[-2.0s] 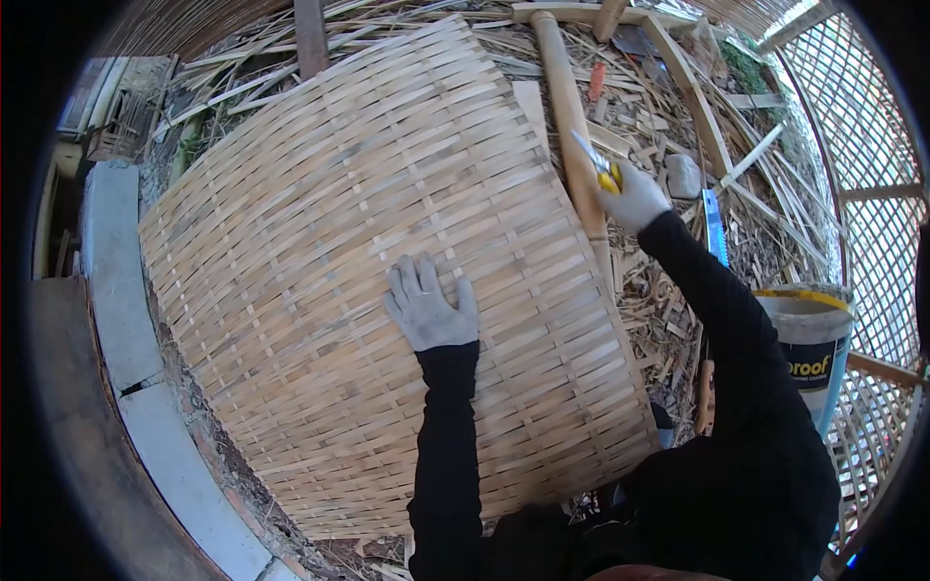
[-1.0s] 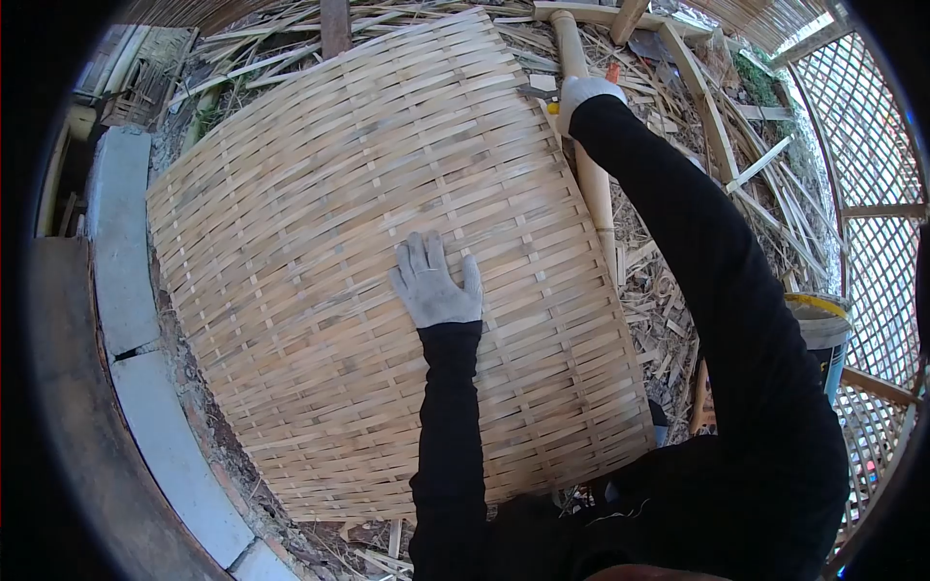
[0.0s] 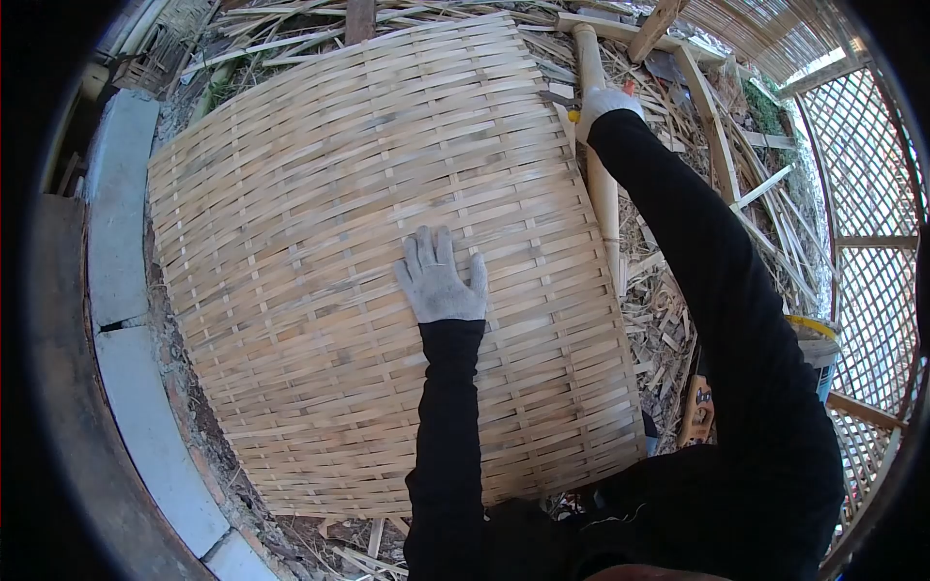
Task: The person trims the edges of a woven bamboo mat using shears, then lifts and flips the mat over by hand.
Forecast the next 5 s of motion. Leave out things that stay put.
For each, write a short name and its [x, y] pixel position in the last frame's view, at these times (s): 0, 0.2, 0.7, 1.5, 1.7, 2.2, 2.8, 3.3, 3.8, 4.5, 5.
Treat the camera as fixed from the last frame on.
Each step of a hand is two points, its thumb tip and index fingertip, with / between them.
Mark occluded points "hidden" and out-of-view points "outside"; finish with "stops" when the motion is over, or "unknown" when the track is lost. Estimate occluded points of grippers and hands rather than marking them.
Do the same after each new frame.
yellow-handled shears: [570, 106] [570, 106] [550, 105] [540, 97] [539, 97] [538, 113] [491, 193] [510, 186] [590, 203] [633, 259] [616, 268]
right hand: [588, 120]/[597, 107] [587, 120]/[596, 110] [554, 122]/[573, 113] [536, 110]/[555, 107] [536, 110]/[553, 105] [529, 126]/[555, 122] [503, 209]/[518, 190] [520, 204]/[539, 190] [589, 226]/[604, 208] [635, 276]/[651, 262] [621, 291]/[635, 272]

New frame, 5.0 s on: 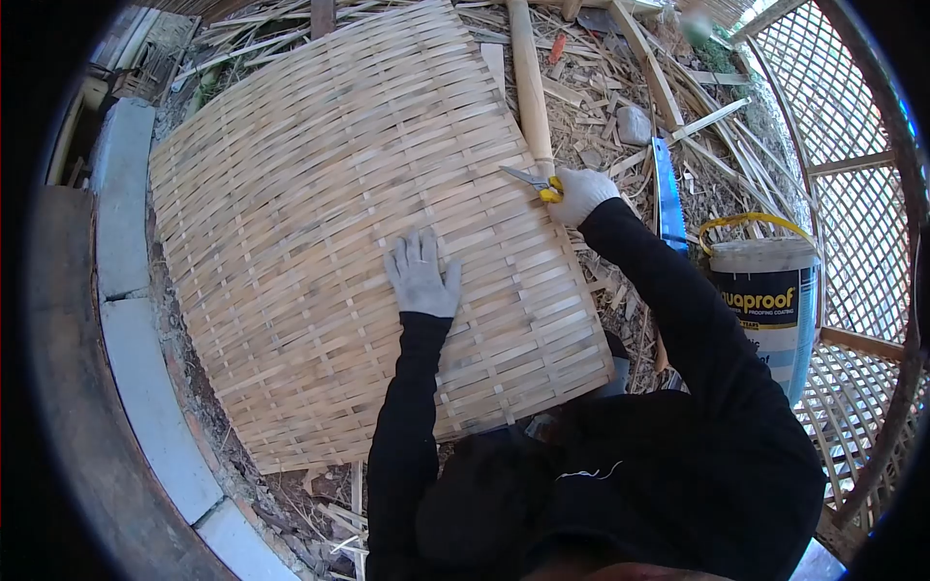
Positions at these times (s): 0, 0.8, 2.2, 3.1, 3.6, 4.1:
yellow-handled shears: [543, 184] [541, 195] [514, 229] [374, 205] [461, 187] [612, 208]
left hand: [457, 263]/[427, 231] [485, 316]/[458, 282] [310, 222]/[304, 207] [319, 204]/[318, 205] [256, 311]/[263, 311] [292, 494]/[296, 508]
right hand: [550, 204]/[565, 188] [546, 214]/[560, 198] [507, 262]/[515, 229] [374, 230]/[389, 209] [449, 213]/[469, 192] [596, 236]/[616, 206]

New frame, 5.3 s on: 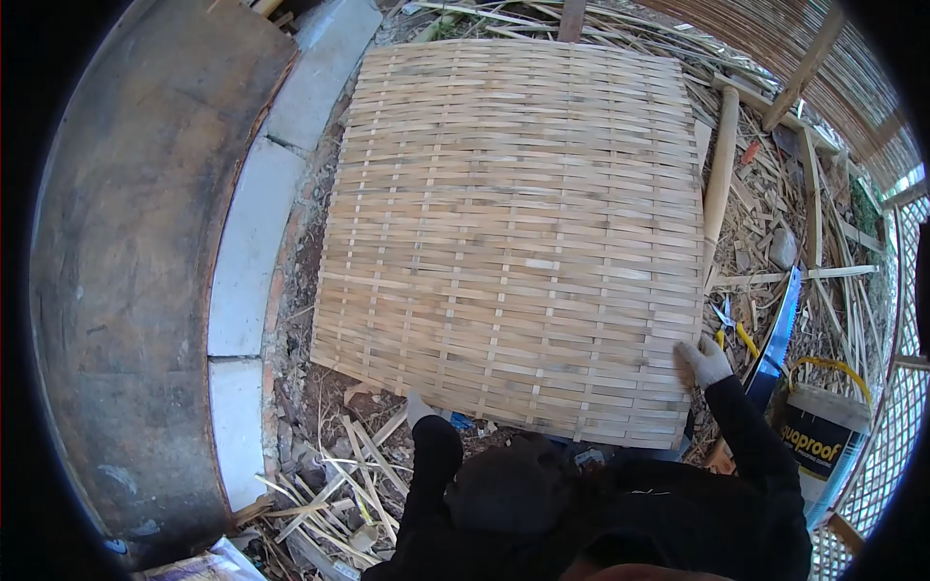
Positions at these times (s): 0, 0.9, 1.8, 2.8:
woven bamboo mat: [516, 229] [562, 254] [566, 225] [582, 0]
left hand: [406, 387]/[417, 384] [352, 414]/[366, 381] [401, 409]/[352, 402] unknown
right hand: [681, 346]/[683, 341] [756, 318]/[742, 311] [786, 283]/[775, 260] [858, 134]/[856, 115]

